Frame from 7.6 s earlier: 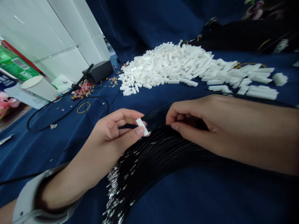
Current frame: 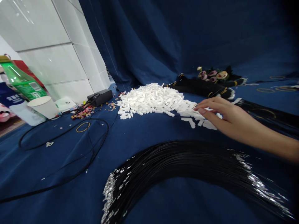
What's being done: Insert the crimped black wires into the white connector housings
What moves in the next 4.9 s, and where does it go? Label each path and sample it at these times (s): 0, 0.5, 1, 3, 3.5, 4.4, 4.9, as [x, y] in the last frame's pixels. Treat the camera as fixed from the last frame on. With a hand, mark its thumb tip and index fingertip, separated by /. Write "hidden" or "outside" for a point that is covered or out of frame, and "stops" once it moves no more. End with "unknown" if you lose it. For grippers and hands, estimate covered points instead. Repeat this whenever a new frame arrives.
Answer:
white connector housing: hidden hidden hidden [142, 152] [124, 141] [133, 149] [132, 148]
right hand: [196, 112]/[195, 110] [195, 113]/[194, 110] [200, 116]/[192, 115] [146, 150]/[151, 157] [140, 165]/[145, 163] [148, 139]/[146, 145] [150, 142]/[150, 146]

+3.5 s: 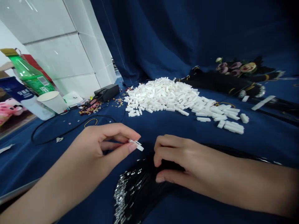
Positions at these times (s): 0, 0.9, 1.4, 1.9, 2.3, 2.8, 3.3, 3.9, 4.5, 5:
white connector housing: [137, 145] [145, 153] [144, 151] [144, 151] [144, 152] [145, 153] [149, 153] [141, 147] [146, 151] [147, 152]
crimped black wire: hidden [153, 145] [155, 147] [156, 151] [154, 151] [155, 152] [155, 149] [156, 145] [154, 147] [155, 148]
left hand: [138, 144]/[144, 145] [143, 150]/[148, 151] [144, 152]/[146, 152] [142, 151]/[147, 154] [141, 152]/[147, 155] [141, 153]/[148, 158] [144, 152]/[151, 156] [150, 149]/[146, 152] [152, 153]/[150, 154] [152, 154]/[151, 156]
right hand: [154, 172]/[159, 170] [162, 142]/[160, 149] [165, 146]/[164, 150] [165, 150]/[164, 153] stops

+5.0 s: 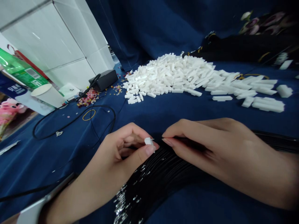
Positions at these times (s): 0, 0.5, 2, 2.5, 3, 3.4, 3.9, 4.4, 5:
white connector housing: [149, 142] [151, 146] [152, 149] [154, 152] [147, 137] [140, 134] [143, 140] stops
crimped black wire: [159, 138] [160, 143] [160, 146] [162, 150] [158, 134] [154, 121] [156, 130] [157, 132] [156, 129]
left hand: [156, 145]/[154, 148] [156, 149]/[157, 150] [156, 151]/[162, 160] [157, 154]/[160, 167] [152, 142]/[150, 146] [148, 134]/[141, 135] [151, 140]/[147, 139] [152, 142]/[149, 141] [151, 143]/[147, 143]
right hand: [170, 136]/[166, 142] [174, 143]/[170, 148] [173, 145]/[175, 155] [174, 150]/[173, 159] [170, 126]/[170, 134] [165, 160]/[163, 165] [167, 153]/[163, 166] [163, 166]/[165, 170] [167, 156]/[176, 166]

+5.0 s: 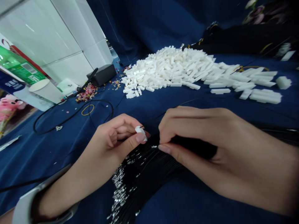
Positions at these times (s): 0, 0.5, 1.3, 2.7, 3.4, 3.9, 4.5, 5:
white connector housing: [141, 133] [143, 135] [148, 139] [128, 120] [137, 129] [135, 127] [144, 135] [147, 134]
crimped black wire: [153, 121] [155, 123] hidden [143, 104] [151, 115] [148, 113] hidden hidden
crimped black wire: [157, 146] [157, 142] [156, 136] [144, 108] [152, 118] [149, 116] hidden hidden
crimped black wire: hidden hidden hidden hidden [160, 124] [159, 122] [153, 136] [154, 133]
left hand: [148, 135]/[144, 134] [151, 138]/[146, 137] [157, 142]/[155, 141] [138, 116]/[131, 119] [145, 127]/[140, 126] [144, 126]/[139, 126] [153, 139]/[153, 138] [151, 139]/[153, 141]

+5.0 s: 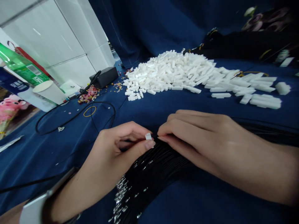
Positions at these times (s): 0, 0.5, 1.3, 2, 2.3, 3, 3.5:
white connector housing: [149, 137] [139, 130] [139, 134] [141, 136] [144, 139] [136, 129] [135, 130]
crimped black wire: hidden [152, 120] [153, 121] [154, 123] [156, 126] [149, 119] [146, 118]
crimped black wire: hidden [153, 121] [154, 123] [154, 124] [156, 128] [150, 121] [147, 120]
crimped black wire: [156, 136] [153, 123] [154, 125] [154, 126] [156, 130] [150, 123] [148, 122]
crimped black wire: hidden hidden [162, 157] [154, 140] [155, 141] [151, 130] [150, 130]
left hand: [153, 142]/[155, 144] [146, 132]/[142, 127] [147, 132]/[143, 130] [146, 135]/[146, 130] [153, 141]/[150, 137] [146, 132]/[144, 128] [143, 131]/[139, 125]

